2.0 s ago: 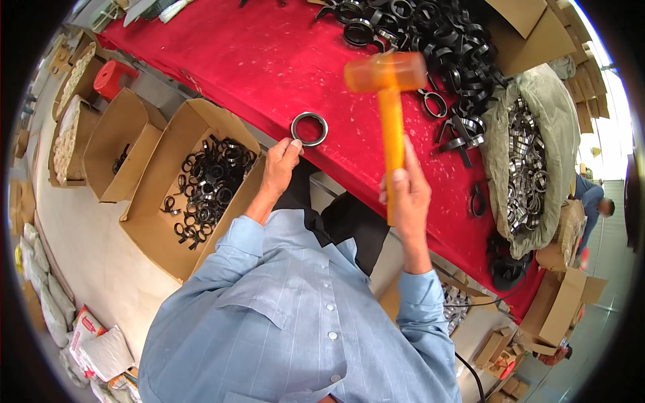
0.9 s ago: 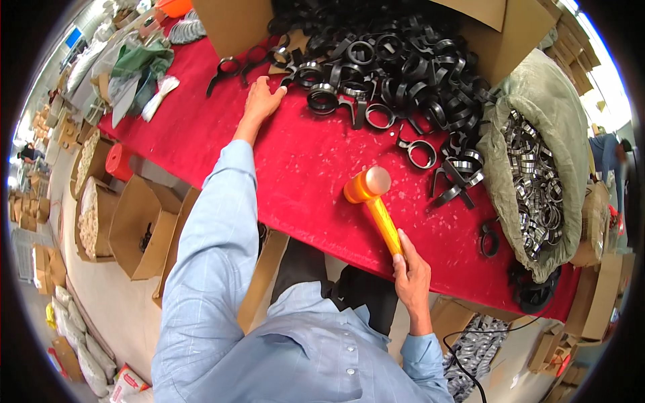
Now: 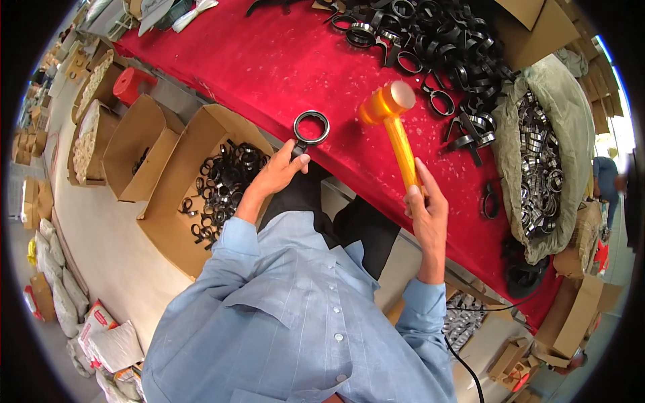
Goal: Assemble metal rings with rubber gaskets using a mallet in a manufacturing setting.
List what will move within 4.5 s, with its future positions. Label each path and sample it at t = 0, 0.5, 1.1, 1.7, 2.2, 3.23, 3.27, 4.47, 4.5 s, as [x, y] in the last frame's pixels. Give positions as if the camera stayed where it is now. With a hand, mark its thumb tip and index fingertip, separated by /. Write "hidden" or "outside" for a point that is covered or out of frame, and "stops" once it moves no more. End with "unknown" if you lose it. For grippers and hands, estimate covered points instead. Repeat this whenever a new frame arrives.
orange mallet: [394, 125] [374, 133] [357, 70] [392, 85] [380, 124] [335, 110] [336, 97] [353, 90] [341, 104]
left hand: [306, 154]/[300, 156] [310, 150]/[303, 154] [313, 142]/[307, 156] [311, 143]/[309, 157] [307, 141]/[305, 158] [316, 157]/[309, 152] [315, 158]/[309, 153] [316, 152]/[304, 139] [314, 151]/[302, 139]
right hand: [414, 189]/[420, 163] [391, 206]/[399, 175] [397, 150]/[396, 110] [397, 163]/[407, 128] [395, 196]/[404, 163] [373, 187]/[366, 147] [375, 184]/[371, 142] [386, 145]/[384, 117] [384, 147]/[381, 119]

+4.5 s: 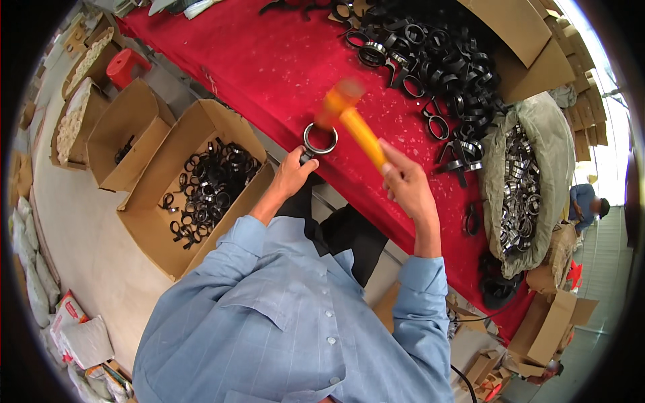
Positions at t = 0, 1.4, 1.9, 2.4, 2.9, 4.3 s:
orange mallet: [353, 121] [389, 153] [391, 145] [468, 154] [455, 147] [382, 170]
black ring with metal band: hidden [294, 33] [332, 151] [337, 149] stops
left hand: [315, 162]/[302, 148] [282, 36]/[273, 28] [316, 171]/[305, 152] [322, 166]/[324, 185] [330, 165]/[324, 184] [326, 162]/[317, 182]
right hand: [388, 166]/[387, 140] [399, 203]/[409, 178] [399, 197]/[409, 176] [436, 234]/[456, 206] [425, 228]/[445, 201] [393, 227]/[407, 203]

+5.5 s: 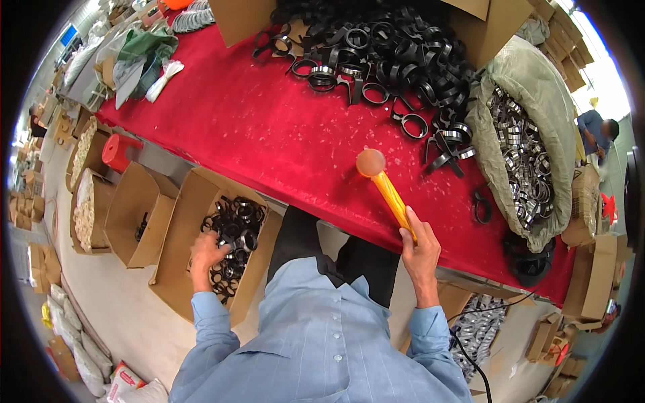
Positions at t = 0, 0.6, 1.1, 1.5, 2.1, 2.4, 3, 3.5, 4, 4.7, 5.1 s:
orange mallet: [381, 181] [389, 177] [394, 168] [451, 183] [334, 191] [395, 113] [372, 163] [384, 191] [398, 182] [392, 183] [393, 177]
black ring with metal band: [321, 78] [322, 69] [325, 167] [322, 191] [323, 196] [321, 192] [318, 194] [320, 190] hidden hidden hidden
black ring with metal band: hidden hidden [325, 79] [325, 79] [325, 79] [325, 79] [325, 79] [325, 79] [325, 79] [326, 105] [312, 197]
left hand: [225, 240]/[218, 236] [349, 82]/[337, 90] [316, 198]/[320, 199] [311, 209]/[316, 223] [317, 210]/[320, 222] [312, 202]/[315, 223] [313, 202]/[312, 223] [311, 200]/[311, 220] [225, 232]/[217, 232] [317, 115]/[320, 106] [290, 178]/[302, 192]
right hand: [406, 232]/[411, 207] [405, 227]/[414, 203] [411, 219]/[417, 198] [425, 264]/[442, 236] [384, 238]/[379, 207] [422, 203]/[429, 166] [405, 218]/[404, 189] [394, 254]/[399, 225] [415, 233]/[422, 209] [413, 234]/[420, 207] [416, 224]/[421, 202]

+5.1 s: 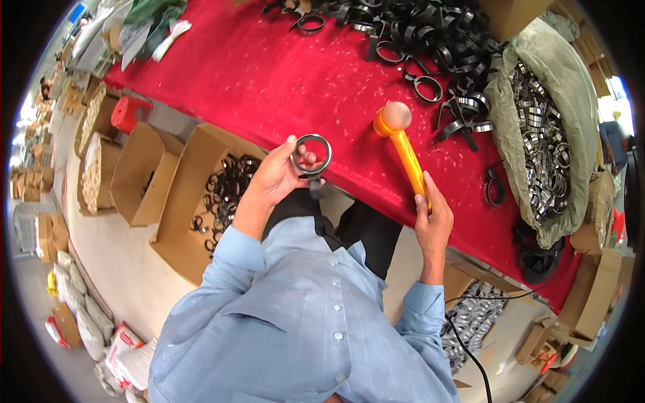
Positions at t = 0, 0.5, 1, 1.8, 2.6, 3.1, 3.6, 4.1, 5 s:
orange mallet: [400, 141] [395, 143] [358, 168] [372, 120] [366, 161] [351, 133] [353, 105] [364, 53] [344, 100]
left hand: [289, 134]/[301, 149] [290, 139]/[288, 139] [298, 147]/[295, 153] [309, 159]/[305, 169] [304, 158]/[310, 171] [305, 161]/[308, 175] [304, 160]/[307, 174] [302, 161]/[303, 178] [295, 167]/[296, 185]
right hand: [422, 195]/[429, 172] [407, 227]/[422, 196] [383, 226]/[385, 197] [397, 218]/[410, 184] [383, 225]/[386, 193] [398, 185]/[404, 157] [399, 150]/[397, 123] [414, 119]/[411, 85] [401, 178]/[397, 138]

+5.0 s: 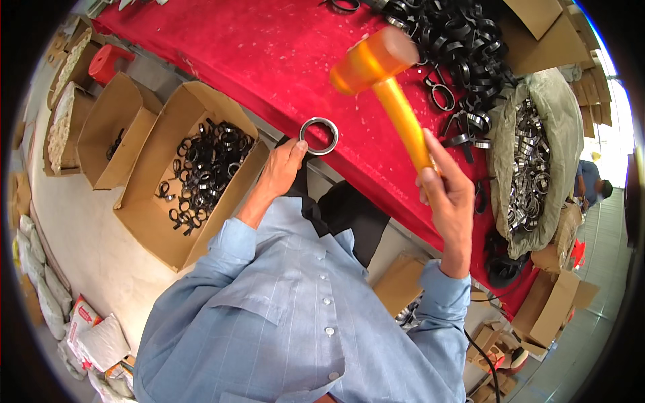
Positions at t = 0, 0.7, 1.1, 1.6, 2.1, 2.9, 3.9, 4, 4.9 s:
orange mallet: [388, 91] [391, 107] [385, 123] [385, 123] [385, 123] [385, 123] [385, 123] [385, 123] [379, 119]
black ring with metal band: [319, 136] [335, 162] [361, 214] [377, 231] [378, 241] [376, 276] [380, 277] [380, 278] [190, 155]
left hand: [303, 143]/[297, 162] [312, 169]/[309, 190] [336, 214]/[327, 237] [344, 232]/[324, 254] [353, 274]/[332, 260] [341, 293]/[324, 274] [354, 300]/[327, 272] [355, 301]/[327, 273] [199, 165]/[187, 169]
right hand: [424, 178]/[428, 141] [414, 164]/[424, 143] [406, 193]/[400, 175] [409, 242]/[402, 205] [405, 231]/[411, 220] [407, 266]/[424, 261] [409, 277]/[419, 266] [409, 278]/[420, 265] [413, 180]/[427, 156]

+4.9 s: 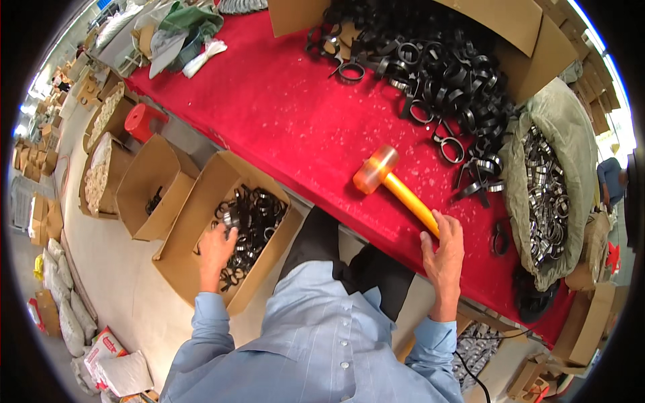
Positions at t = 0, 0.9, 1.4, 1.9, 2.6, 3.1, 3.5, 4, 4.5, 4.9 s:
orange mallet: [391, 183] [383, 189] [390, 177] [499, 180] [358, 156] [380, 161] [377, 178] [398, 175] [410, 174] [421, 199]
black ring with metal band: [331, 45] [317, 47] [338, 182] [336, 185] [336, 187] [336, 187] [333, 189] [330, 193] [326, 195] hidden
left hand: [236, 231]/[226, 233] [312, 70]/[311, 69] [326, 226]/[330, 222] [325, 203]/[329, 215] [334, 198]/[332, 217] [334, 199]/[330, 219] [330, 200]/[327, 220] [323, 200]/[322, 220] [314, 205]/[315, 222] [233, 225]/[226, 222]
right hand: [428, 235]/[438, 212] [415, 226]/[428, 207] [417, 215]/[428, 199] [461, 264]/[477, 225] [397, 225]/[401, 189] [408, 206]/[404, 179] [413, 213]/[415, 188] [418, 226]/[420, 202] [422, 230]/[428, 206] [432, 246]/[442, 227]

